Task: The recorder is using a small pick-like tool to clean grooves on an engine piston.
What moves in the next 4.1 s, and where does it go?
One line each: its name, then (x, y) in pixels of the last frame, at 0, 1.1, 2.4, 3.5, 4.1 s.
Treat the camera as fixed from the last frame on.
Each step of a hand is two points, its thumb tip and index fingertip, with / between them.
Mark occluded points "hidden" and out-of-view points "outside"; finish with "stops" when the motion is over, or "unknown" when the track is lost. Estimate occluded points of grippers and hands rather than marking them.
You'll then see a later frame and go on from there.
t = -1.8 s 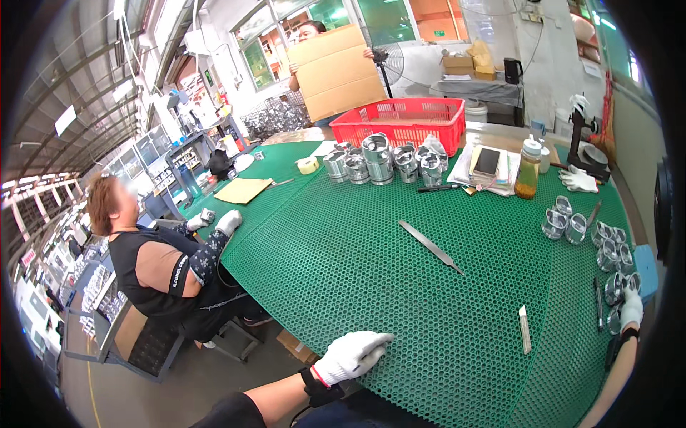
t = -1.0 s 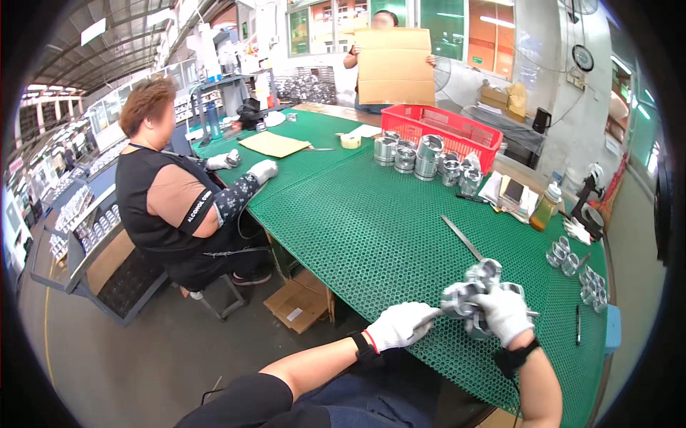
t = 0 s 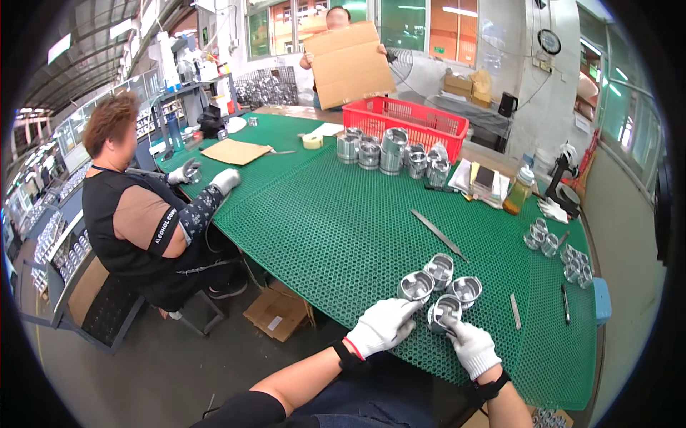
silver engine piston: (445, 314) (444, 313) (375, 426) (389, 349) (390, 358)
pointed metal pick tool: hidden hidden outside hidden (466, 401)
flat utility knife blade: (516, 311) (516, 311) (516, 311) (516, 304) (441, 371)
left hand: (412, 324)/(421, 302) (407, 322)/(417, 301) (363, 411)/(398, 402) (383, 348)/(391, 321) (389, 358)/(395, 323)
right hand: (449, 338)/(443, 317) (445, 334)/(445, 323) outside (511, 314)/(521, 310) (464, 377)/(460, 358)

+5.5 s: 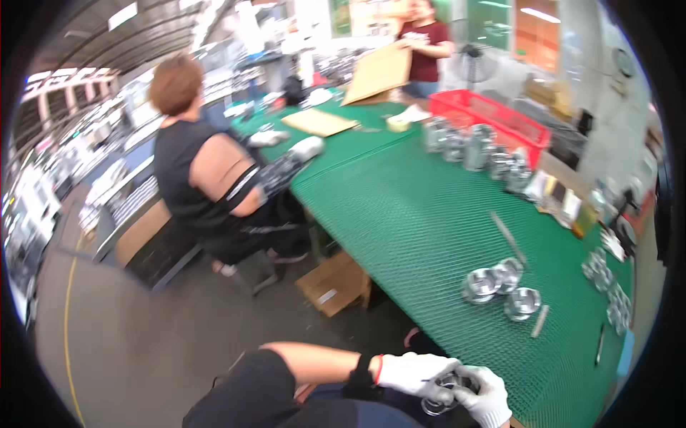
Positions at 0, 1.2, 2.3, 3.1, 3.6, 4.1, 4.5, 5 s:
silver engine piston: (445, 393) (415, 400) outside (382, 222) (429, 248) (429, 248) (429, 248) hidden
pointed metal pick tool: hidden (455, 388) outside (571, 401) hidden hidden hidden hidden
left hand: (446, 398)/(459, 375) (419, 401)/(429, 400) (393, 407)/(422, 403) (374, 211)/(375, 204) unknown
right hand: (458, 388)/(460, 372) (458, 398)/(450, 403) outside unknown

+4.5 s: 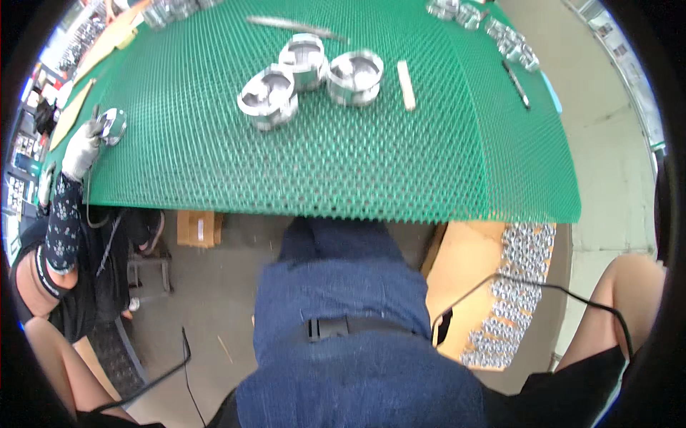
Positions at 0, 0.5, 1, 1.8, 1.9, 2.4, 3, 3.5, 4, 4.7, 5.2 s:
silver engine piston: (268, 97) (268, 97) (268, 97) (268, 97) (268, 97) (275, 99) (307, 292) (340, 347) (324, 326) (340, 338) (301, 293)
pointed metal pick tool: hidden hidden hidden (599, 259) hidden hidden hidden (352, 307) (369, 307) (347, 312) (371, 276)
left hand: (110, 133)/(117, 119) (98, 117)/(100, 98) (116, 157)/(113, 138) (114, 235)/(99, 218) (84, 237)/(67, 224) (257, 100)/(247, 90) (286, 291)/(300, 246) (308, 340)/(340, 306) (308, 331)/(319, 259) (311, 340)/(338, 297) (280, 284)/(293, 246)

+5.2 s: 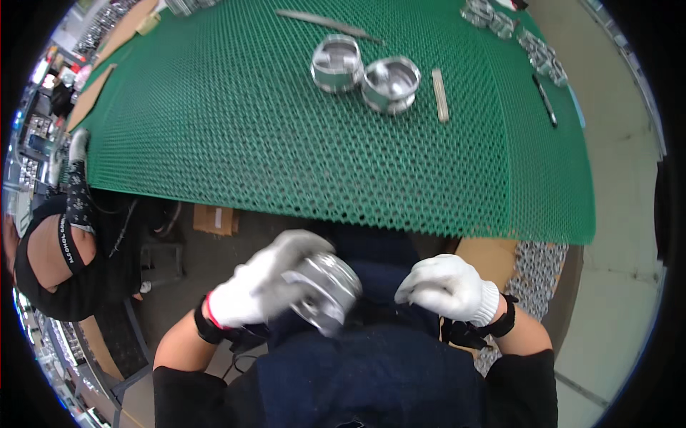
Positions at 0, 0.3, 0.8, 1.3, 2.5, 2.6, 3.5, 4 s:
silver engine piston: (325, 292) (162, 134) (150, 114) (150, 114) hidden hidden hidden hidden
silver engine piston: (337, 64) (337, 64) (337, 64) (346, 67) (358, 347) (351, 346) (349, 335) (346, 330)
pointed metal pick tool: (394, 280) (409, 261) (455, 205) (450, 207) (372, 319) (380, 333) (373, 305) (379, 340)
left hand: (305, 281)/(320, 246) (153, 128)/(159, 120) (240, 99)/(246, 53) (341, 74)/(327, 42) (323, 339)/(356, 306) (319, 343)/(350, 310) (324, 330)/(347, 298) (318, 327)/(343, 295)
right hand: (408, 299)/(401, 297) (410, 272)/(397, 275) (451, 192)/(426, 206) (452, 192)/(430, 207) (384, 321)/(400, 305) (392, 334)/(410, 315) (384, 306)/(402, 293) (389, 343)/(401, 329)

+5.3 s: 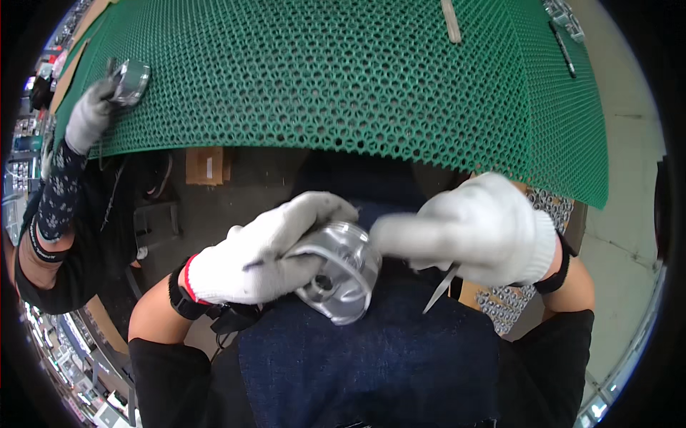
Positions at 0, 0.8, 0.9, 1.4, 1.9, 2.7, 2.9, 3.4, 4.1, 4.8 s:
silver engine piston: (336, 272) (342, 293) (337, 261) (355, 296) (354, 300) (145, 70) stops
silver engine piston: hidden hidden hidden hidden hidden hidden hidden hidden outside (363, 81)
pair of silver engine pistons: outside outside outside outside outside outside outside outside outside (328, 25)
pointed metal pick tool: (442, 288) (387, 290) (413, 247) (398, 259) (395, 308) (551, 185) (550, 95) hidden hidden (481, 75)
left hand: (326, 256)/(349, 201) (309, 293)/(352, 242) (317, 277)/(338, 190) (319, 288)/(353, 248) (327, 298)/(349, 257) (132, 88)/(123, 80) (170, 94)/(156, 59) (265, 120)/(276, 85) (270, 123)/(278, 87) (266, 117)/(271, 105)
right hand: (423, 265)/(385, 235) (400, 296)/(408, 276) (393, 288)/(376, 214) (413, 265)/(419, 245) (409, 309)/(429, 290) (516, 190)/(519, 164) (536, 86)/(531, 68) outside outside (467, 92)/(450, 36)

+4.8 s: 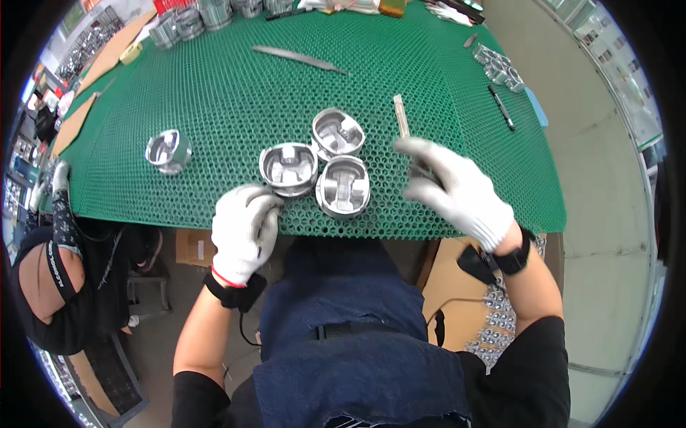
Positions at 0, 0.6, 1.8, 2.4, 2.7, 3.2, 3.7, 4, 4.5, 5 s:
silver engine piston: (343, 187) (351, 201) (334, 332) (333, 342) (333, 344) (335, 346) (334, 335) (344, 300) (351, 348) (344, 336)
pointed metal pick tool: (422, 171) (420, 219) (387, 297) (368, 335) (370, 350) (369, 342) (369, 337) (358, 299) (357, 320) (378, 336)
left hand: (272, 210)/(277, 202) (351, 189)/(342, 168) (309, 334)/(329, 300) (311, 350)/(326, 310) (315, 353)/(326, 314) (313, 352)/(330, 314) (311, 337)/(329, 290) (332, 310)/(330, 262) (322, 349)/(348, 316) (316, 335)/(336, 301)
right hand: (412, 186)/(400, 146) (427, 191)/(421, 175) (397, 298)/(401, 288) (376, 336)/(392, 321) (382, 349)/(394, 334) (380, 342)/(393, 325) (377, 342)/(376, 327) (362, 317)/(337, 250) (372, 318)/(383, 305) (390, 337)/(384, 326)

